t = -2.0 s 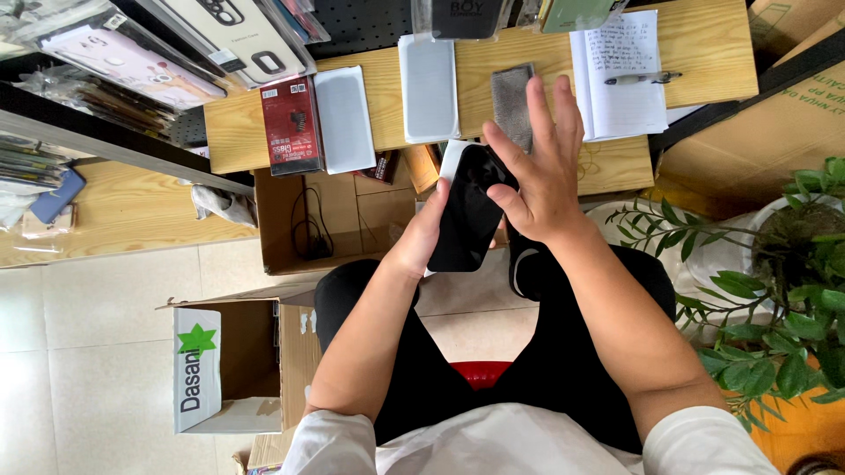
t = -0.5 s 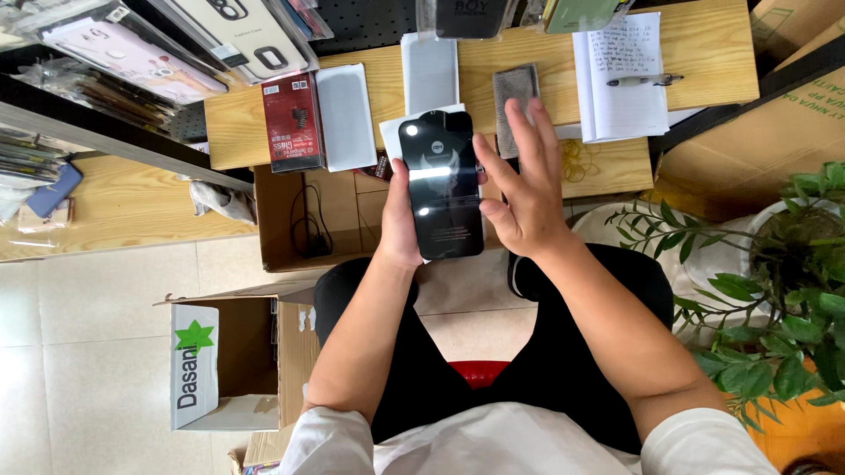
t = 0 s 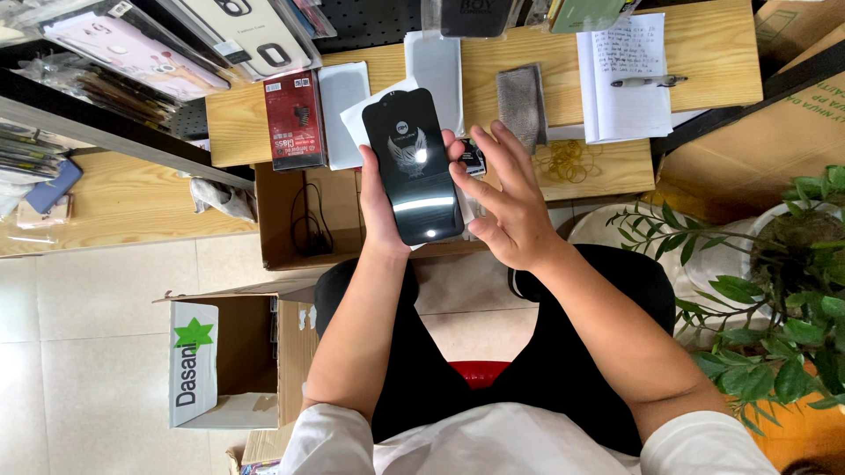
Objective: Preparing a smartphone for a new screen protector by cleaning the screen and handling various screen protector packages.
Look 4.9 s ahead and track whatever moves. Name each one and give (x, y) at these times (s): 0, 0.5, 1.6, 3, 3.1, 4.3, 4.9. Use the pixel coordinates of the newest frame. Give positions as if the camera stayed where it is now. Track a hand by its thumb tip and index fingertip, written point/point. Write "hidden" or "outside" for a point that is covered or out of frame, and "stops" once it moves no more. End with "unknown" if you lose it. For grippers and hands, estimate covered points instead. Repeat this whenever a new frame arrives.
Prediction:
black screen protector with eagle logo: (413, 166) (373, 152) (392, 160) (399, 163) (405, 164) (477, 189) (436, 163)
white protector sleeve: (385, 153) (360, 149) (381, 155) (387, 160) (392, 162) (457, 189) (417, 163)
left hand: (363, 144)/(445, 131) (320, 133)/(379, 103) (332, 136)/(411, 109) (342, 139)/(418, 116) (350, 139)/(421, 118) (498, 218)/(451, 128) (454, 167)/(411, 120)
right hand: (470, 227)/(450, 169) (461, 257)/(429, 210) (455, 259)/(439, 222) (462, 258)/(445, 217) (456, 264)/(439, 227) (505, 216)/(480, 168) (484, 257)/(457, 215)

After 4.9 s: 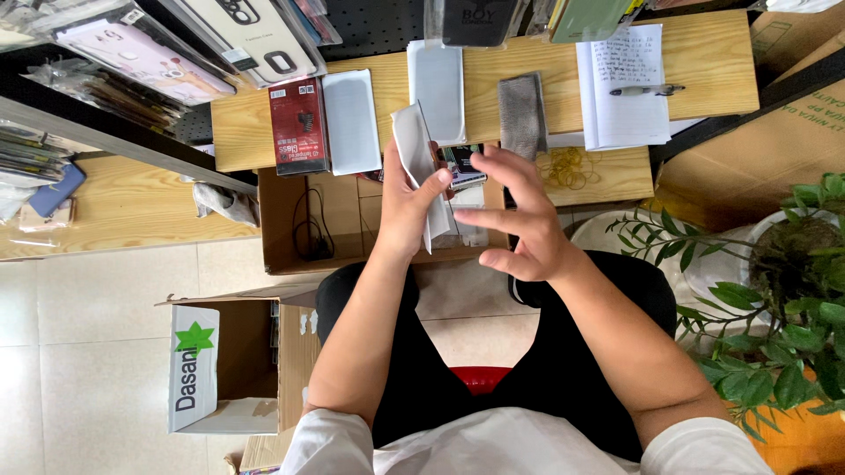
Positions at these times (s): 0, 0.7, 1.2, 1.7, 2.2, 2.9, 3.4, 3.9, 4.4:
black screen protector with eagle logo: (437, 169) (472, 184) (511, 194) (501, 185) (523, 196) (531, 206) (527, 202) stops
white protector sleeve: (419, 169) (452, 187) (484, 187) (471, 182) (468, 189) (448, 174) stops
left hand: (455, 172)/(413, 127) (496, 213)/(440, 134) (511, 242)/(465, 140) (508, 231)/(451, 133) (510, 231)/(466, 141) (481, 193)/(459, 154) (483, 190)/(464, 152) stops
right hand: (485, 261)/(458, 220) (509, 204)/(478, 169) (553, 178)/(507, 138) (565, 182)/(511, 137) (573, 165)/(509, 117) (596, 156)/(505, 132) (586, 149)/(500, 130) (581, 140)/(500, 128) (581, 138)/(502, 127)

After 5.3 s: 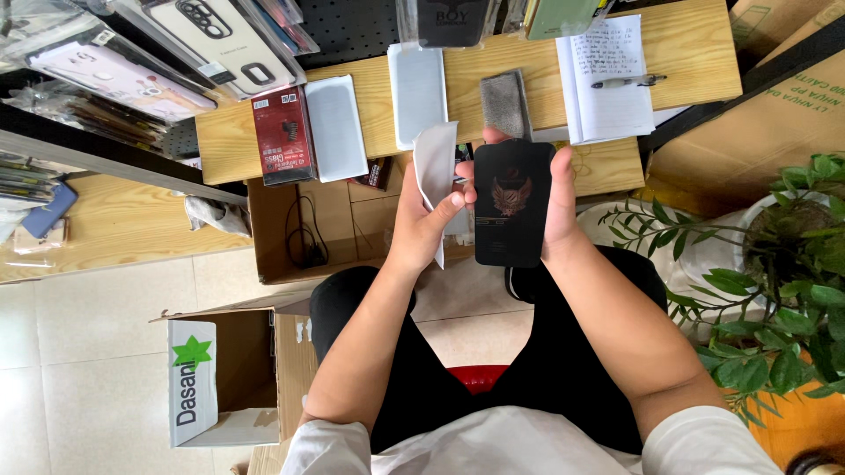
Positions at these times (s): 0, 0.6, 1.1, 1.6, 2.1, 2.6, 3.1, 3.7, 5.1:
black screen protector with eagle logo: (511, 203) (509, 199) (508, 198) (510, 200) (509, 197) (481, 180) (449, 205) (410, 175) (436, 206)
white protector sleeve: (436, 178) (437, 179) (438, 178) (437, 178) (439, 180) (465, 186) (414, 190) (379, 172) (402, 195)
left hand: (464, 191)/(451, 154) (460, 185)/(455, 159) (461, 183)/(454, 157) (461, 184)/(454, 158) (462, 190)/(450, 155) (498, 207)/(470, 150) (399, 179)/(487, 180) (366, 152)/(434, 142) (394, 175)/(463, 181)
right hand: (570, 150)/(484, 133) (561, 135)/(480, 126) (557, 132)/(480, 128) (564, 139)/(482, 128) (557, 153)/(490, 125) (471, 183)/(489, 119) (513, 164)/(488, 127) (429, 283)/(400, 240) (546, 126)/(521, 96)

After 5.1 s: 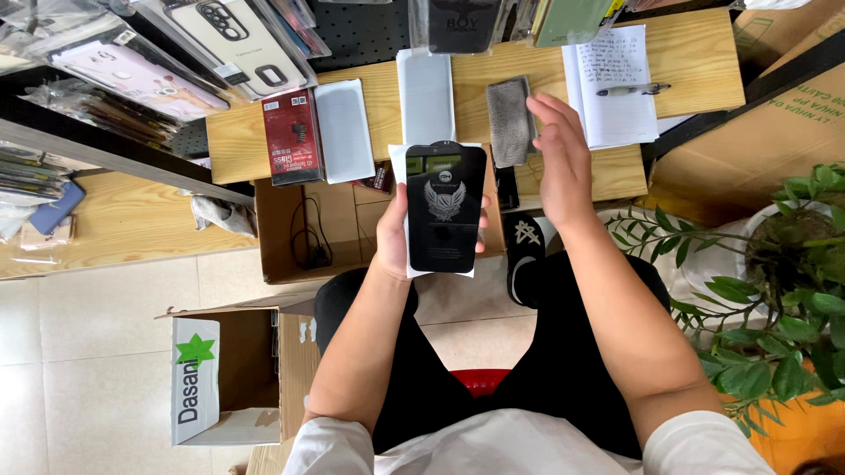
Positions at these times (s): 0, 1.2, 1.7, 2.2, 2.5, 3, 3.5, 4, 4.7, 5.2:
black screen protector with eagle logo: (444, 207) (436, 202) (438, 200) (437, 185) (465, 204) (390, 171) (463, 198) (473, 215) (437, 190) (412, 182)
white protector sleeve: (411, 195) (402, 193) (404, 193) (403, 167) (439, 184) (349, 161) (438, 182) (455, 186) (405, 168) (377, 154)
gray cleaning cloth: (511, 121) (505, 130) (495, 166) (502, 179) (499, 165) (444, 221) (490, 158) (493, 157) (437, 214) (466, 188)
left hand: (403, 175)/(471, 182) (396, 172)/(463, 173) (399, 170)/(464, 170) (407, 164)/(452, 155) (449, 186)/(475, 169) (354, 168)/(397, 140) (443, 182)/(471, 172) (465, 190)/(485, 179) (408, 177)/(451, 170) (380, 164)/(427, 161)
right hand: (554, 130)/(529, 101) (511, 135)/(520, 129) (479, 161)/(487, 158) (510, 142)/(506, 144) (503, 144)/(516, 139) (439, 203)/(454, 197) (497, 134)/(504, 137) (496, 139)/(503, 131) (433, 211)/(441, 199) (468, 167)/(472, 172)

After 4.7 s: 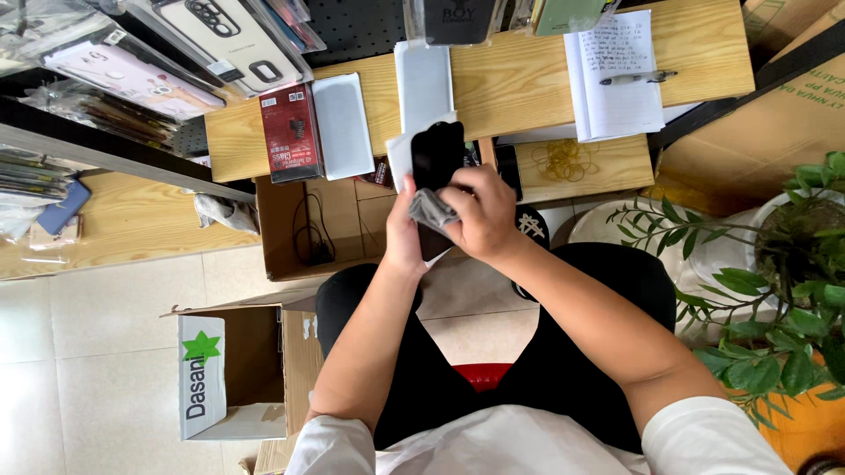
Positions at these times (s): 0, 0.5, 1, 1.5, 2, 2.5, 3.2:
black screen protector with eagle logo: (437, 185) (411, 177) (452, 205) (407, 174) (386, 172) (419, 185) (460, 205)
white protector sleeve: (404, 164) (375, 150) (421, 176) (361, 154) (342, 157) (374, 166) (432, 184)
gray cleaning cloth: (434, 211) (465, 183) (466, 156) (435, 227) (447, 263) (521, 152) (468, 154)
left hand: (407, 173)/(451, 165) (378, 160)/(427, 155) (430, 171)/(463, 168) (365, 167)/(427, 150) (339, 161)/(407, 138) (377, 161)/(439, 145) (448, 181)/(468, 169)
right hand: (432, 207)/(440, 195) (467, 162)/(472, 167) (438, 181)/(435, 157) (403, 272)/(387, 250) (450, 244)/(450, 241) (527, 136)/(530, 118) (466, 169)/(456, 152)

